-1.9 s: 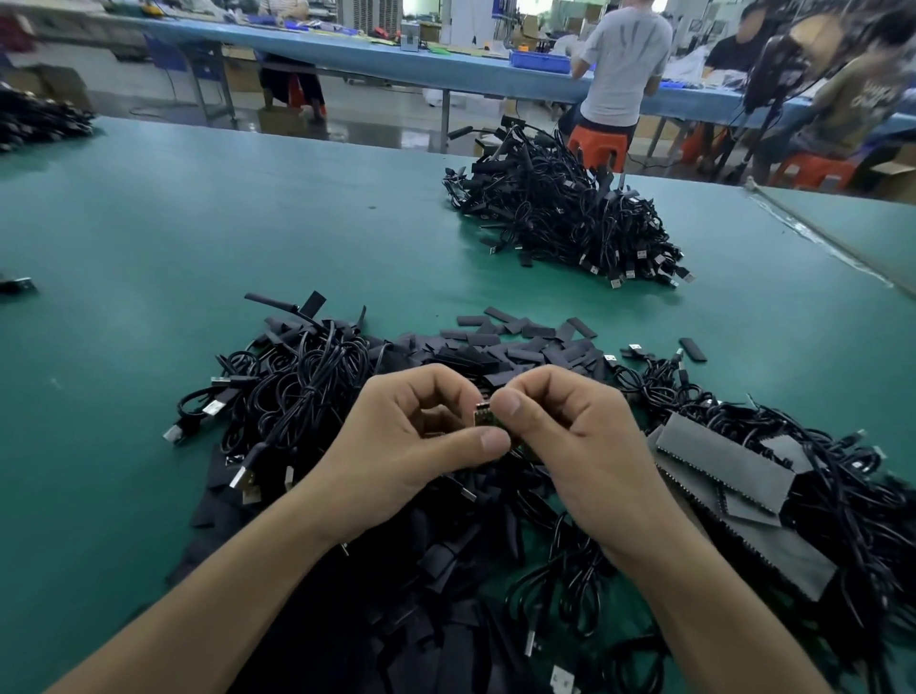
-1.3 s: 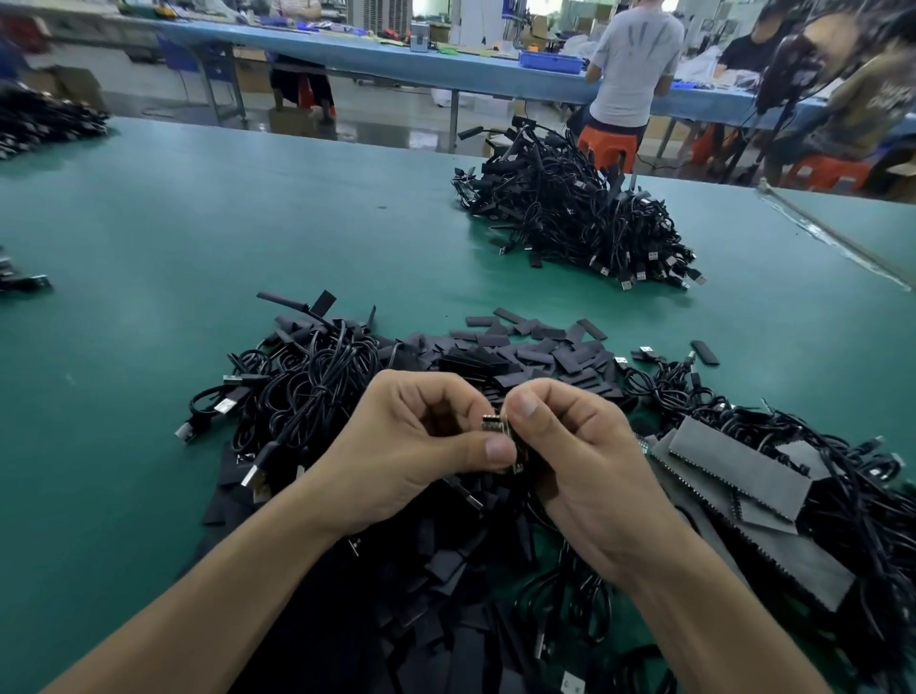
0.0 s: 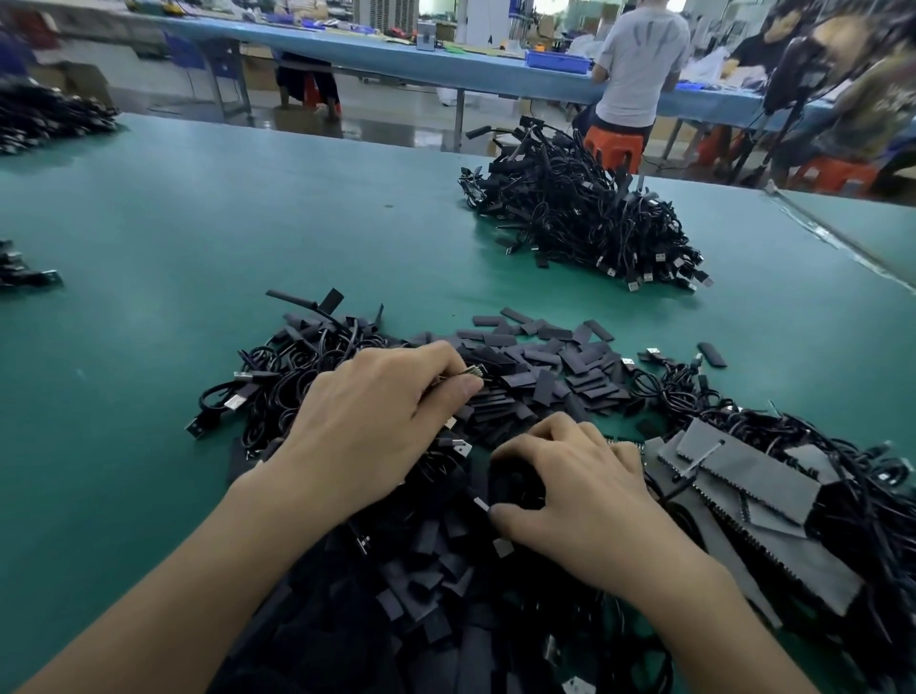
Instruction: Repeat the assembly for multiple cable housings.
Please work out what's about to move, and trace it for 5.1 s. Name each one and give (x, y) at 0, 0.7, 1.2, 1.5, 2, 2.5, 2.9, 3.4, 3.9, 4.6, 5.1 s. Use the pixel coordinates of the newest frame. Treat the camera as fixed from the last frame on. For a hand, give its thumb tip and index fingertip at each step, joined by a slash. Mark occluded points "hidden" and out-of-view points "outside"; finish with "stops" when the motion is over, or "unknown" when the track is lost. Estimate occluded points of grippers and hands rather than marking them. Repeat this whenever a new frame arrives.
black USB cable with small green circuit board: (467, 376) (472, 383) (469, 386) (482, 393) (491, 398) (504, 408) (504, 407) (506, 419) (505, 419) (503, 421) (500, 406)
flat black sleeve housing: (518, 484) (535, 416) (532, 404) (516, 409) (540, 402) (554, 409) (553, 410) (554, 421) (549, 418) stops
left hand: (477, 370)/(455, 386) (479, 389)/(499, 346) (476, 399)/(498, 364) (493, 408)/(506, 370) (508, 421)/(484, 393) (495, 393)/(504, 394) (493, 393)/(505, 397) (496, 404)/(508, 410) (499, 405)/(511, 409) (498, 405)/(511, 409) (493, 389)/(493, 412)
right hand: (479, 499)/(484, 440) (515, 431)/(525, 412) (536, 407)/(522, 401) (510, 425)/(504, 387) (534, 415)/(527, 380) (545, 418)/(541, 401) (543, 422)/(537, 401) (537, 431)/(527, 407) (532, 436)/(519, 397) (528, 439)/(519, 394) (530, 423)/(519, 393)

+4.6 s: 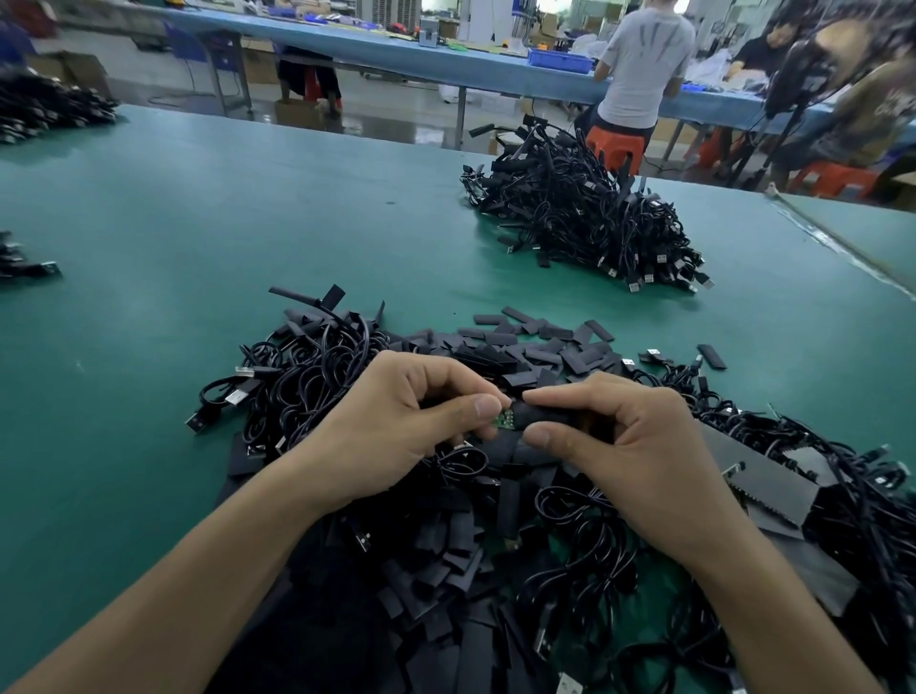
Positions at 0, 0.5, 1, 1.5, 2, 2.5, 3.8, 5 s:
black USB cable with small green circuit board: (505, 419) (502, 404) (502, 411) (504, 420) (503, 425) (503, 422) (471, 440) (398, 403)
flat black sleeve housing: (548, 416) (550, 410) (550, 415) (550, 423) (545, 429) (543, 423) (518, 384) hidden
green circuit board strip with attached black cables: (584, 504) (584, 504) (584, 504) (584, 504) (584, 504) (584, 504) (584, 504) (616, 442)
left hand: (500, 403)/(512, 407) (495, 387)/(495, 410) (484, 407)/(499, 422) (484, 411)/(498, 429) (492, 422)/(506, 442) (491, 426)/(501, 430) (487, 396)/(492, 413) (400, 332)/(381, 298)
right hand: (529, 438)/(521, 393) (531, 422)/(520, 392) (524, 424)/(526, 387) (526, 430)/(527, 394) (517, 430)/(521, 395) (514, 433)/(520, 391) (528, 394)/(541, 370) (585, 412)/(613, 418)

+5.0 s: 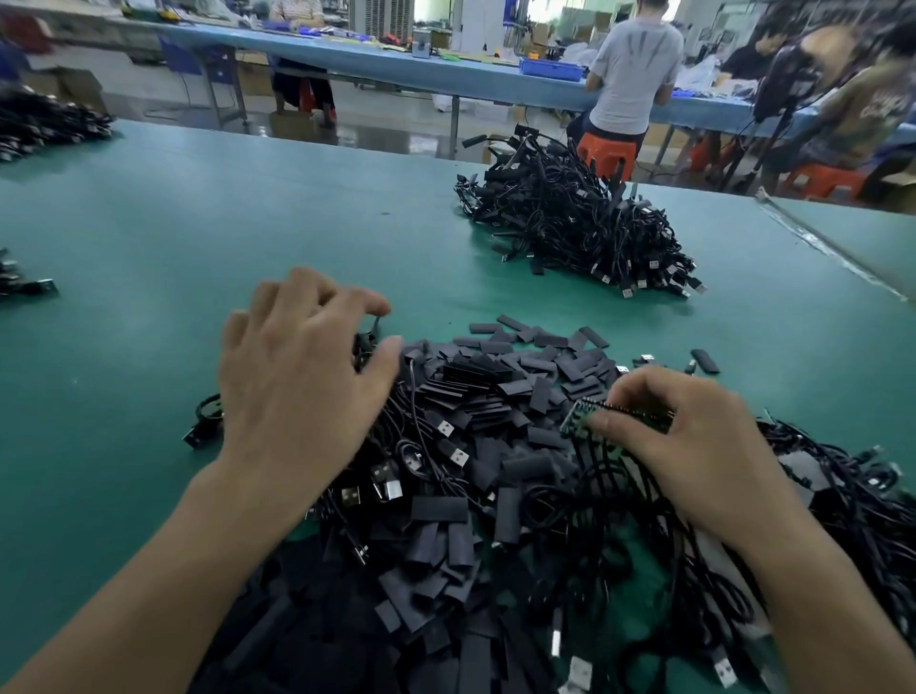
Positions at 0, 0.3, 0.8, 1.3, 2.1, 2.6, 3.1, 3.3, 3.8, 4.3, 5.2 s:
green circuit board strip with attached black cables: (608, 451) (579, 462) (565, 471) (567, 487) (630, 446) (630, 446) (630, 446) (630, 446) (630, 446) hidden hidden
black USB cable with small green circuit board: hidden (542, 426) (524, 429) (522, 432) (508, 408) (511, 410) (514, 417) (517, 417) (417, 369) (455, 345) (493, 390)
flat black sleeve housing: hidden hidden hidden hidden hidden hidden hidden hidden hidden (522, 465) (503, 422)
black USB cable with small green circuit board: hidden hidden hidden hidden (527, 411) (521, 444) (525, 453) (530, 456) (676, 415) (685, 426) (685, 426)
left hand: (394, 344)/(376, 312) (563, 453)/(545, 423) (545, 458)/(521, 452) (539, 463)/(518, 459) (527, 435)/(503, 419) (532, 426)/(515, 423) (520, 438)/(511, 439) (531, 441)/(517, 444) (401, 296)/(409, 313) (431, 340)/(461, 303) (487, 396)/(488, 382)
right hand: (579, 420)/(607, 426) (551, 425)/(558, 426) (535, 428)/(535, 439) (535, 432)/(525, 446) (568, 376)/(571, 361) (535, 404)/(521, 416) (544, 416)/(512, 421) (541, 415)/(517, 426) (697, 356)/(689, 368) (524, 458)/(520, 438) (514, 425)/(515, 406)

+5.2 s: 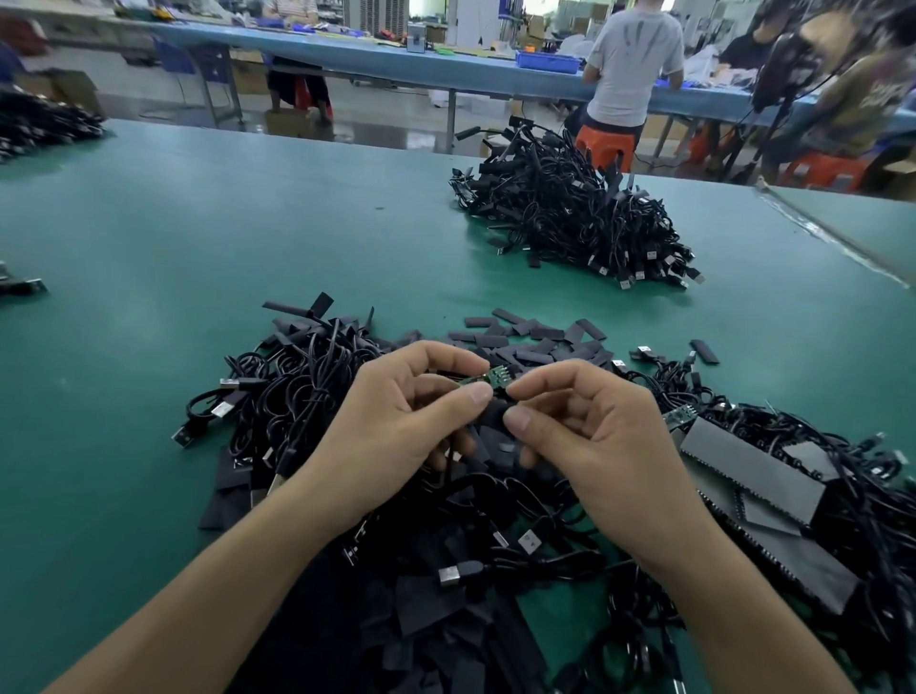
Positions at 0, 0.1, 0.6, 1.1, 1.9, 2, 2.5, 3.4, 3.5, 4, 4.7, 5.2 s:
green circuit board strip with attached black cables: (624, 435) (624, 435) (624, 435) (624, 435) (624, 435) (624, 435) (624, 435) (624, 435) (624, 435) (624, 435) (624, 435) (605, 445)
black USB cable with small green circuit board: (487, 382) (488, 383) (488, 387) (504, 402) (498, 412) (506, 411) (506, 409) (495, 431) (494, 432) (463, 441) (492, 387) (371, 396)
flat black sleeve housing: (497, 415) (497, 416) (537, 413) (565, 407) (551, 420) (558, 413) (555, 412) (540, 431) (539, 432) (509, 388) (548, 355) (332, 291)
left hand: (481, 389)/(482, 374) (483, 393)/(484, 377) (482, 396)/(483, 379) (478, 402)/(498, 392) (497, 416)/(499, 399) (499, 423)/(493, 410) (495, 418)/(499, 430) (493, 441)/(491, 452) (495, 442)/(493, 454) (483, 412)/(485, 432) (496, 405)/(483, 442) (351, 328)/(347, 302)
right hand: (508, 417)/(509, 398) (505, 418)/(516, 404) (507, 426)/(508, 385) (538, 421)/(537, 382) (519, 428)/(513, 400) (530, 419)/(523, 394) (529, 430)/(526, 388) (514, 441)/(512, 405) (512, 444)/(508, 403) (520, 395)/(534, 365) (581, 363)/(584, 353) (589, 427)/(608, 426)

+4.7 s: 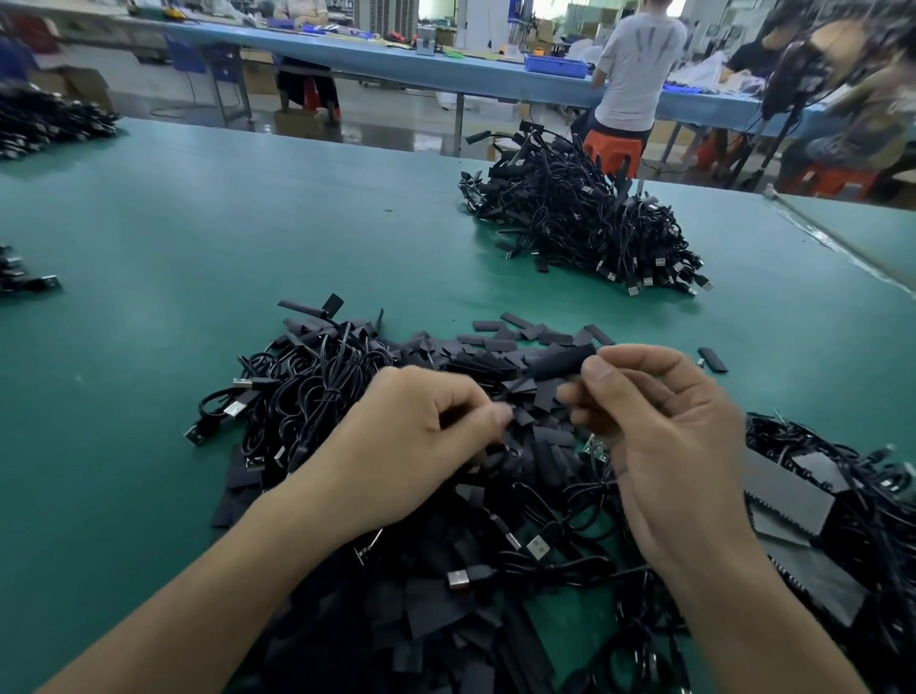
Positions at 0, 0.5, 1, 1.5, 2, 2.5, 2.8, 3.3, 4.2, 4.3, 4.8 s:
green circuit board strip with attached black cables: (597, 452) (613, 452) (569, 457) (549, 454) (544, 479) (676, 404) (702, 426) stops
black USB cable with small green circuit board: (508, 393) (383, 399) (348, 385) (348, 385) (348, 385) hidden hidden hidden hidden hidden hidden
flat black sleeve housing: (561, 362) (345, 294) (339, 302) stops
black USB cable with small green circuit board: hidden hidden (528, 425) (506, 424) (497, 416) (352, 316) (442, 327) (445, 329) (476, 386) (464, 383) (487, 395)
flat black sleeve housing: hidden hidden hidden hidden hidden hidden hidden (544, 448) (516, 410) (514, 408) (546, 401)
left hand: (506, 410)/(493, 447) (362, 331)/(359, 305) (556, 453)/(545, 432) (532, 455)/(504, 437) (521, 440)/(496, 433) (347, 261)/(359, 288) (428, 331)/(442, 287) (433, 338)/(449, 300) (497, 400)/(495, 360) (497, 397)/(496, 364) (471, 375)/(504, 348)
right hand: (593, 370)/(595, 360) (597, 433)/(615, 432) (543, 420)/(560, 412) (517, 415)/(517, 435) (525, 390)/(513, 418) (667, 404)/(662, 367) (511, 470)/(505, 440) (523, 442)/(523, 425) (530, 397)/(521, 367) (527, 399)/(515, 379) (513, 423)/(519, 381)

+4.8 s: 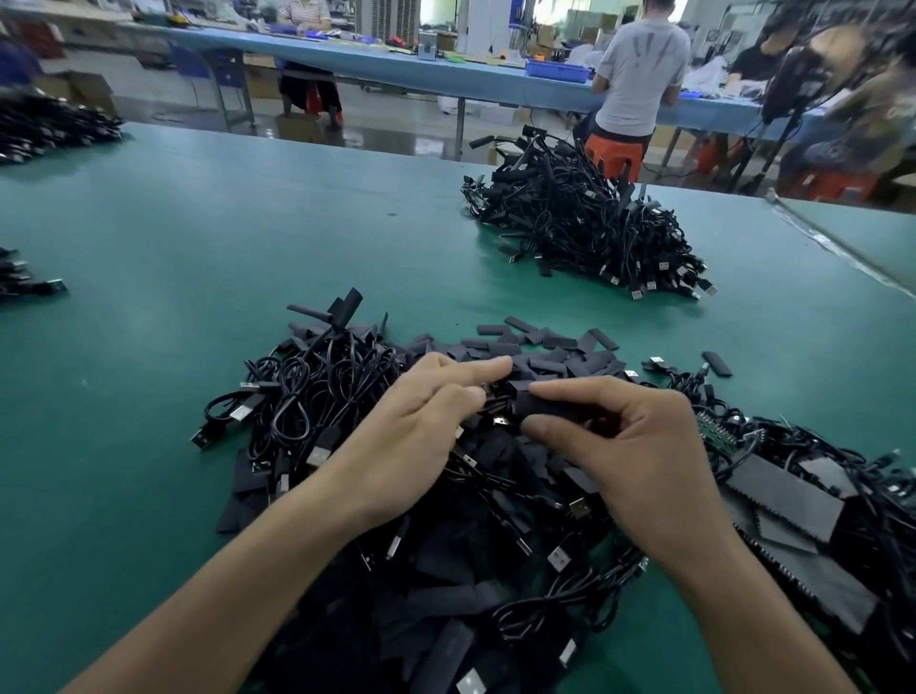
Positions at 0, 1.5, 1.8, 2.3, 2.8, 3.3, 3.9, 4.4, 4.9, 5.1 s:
green circuit board strip with attached black cables: (714, 434) (714, 434) (714, 434) (714, 434) (714, 434) (714, 434) hidden hidden (663, 426) (608, 417)
black USB cable with small green circuit board: (494, 401) (512, 411) (512, 406) (514, 419) (495, 416) (488, 416) (506, 389) (392, 408) (404, 415) hidden
flat black sleeve housing: (554, 406) (563, 421) (569, 414) (557, 424) (531, 387) (517, 387) (556, 362) (346, 281) (360, 296) (354, 308)
left hand: (478, 380)/(511, 354) (515, 428)/(503, 401) (501, 404)/(501, 414) (501, 425)/(506, 433) (500, 396)/(495, 416) (492, 402)/(492, 423) (520, 406)/(503, 429) (388, 333)/(356, 324) (406, 346)/(379, 355) (502, 396)/(475, 395)
right hand: (520, 429)/(526, 386) (522, 441)/(520, 405) (540, 428)/(539, 387) (531, 426)/(530, 397) (540, 399)/(556, 360) (532, 389)/(534, 366) (583, 364)/(582, 359) (634, 423)/(642, 387) (646, 428)/(628, 409) (563, 414)/(564, 376)

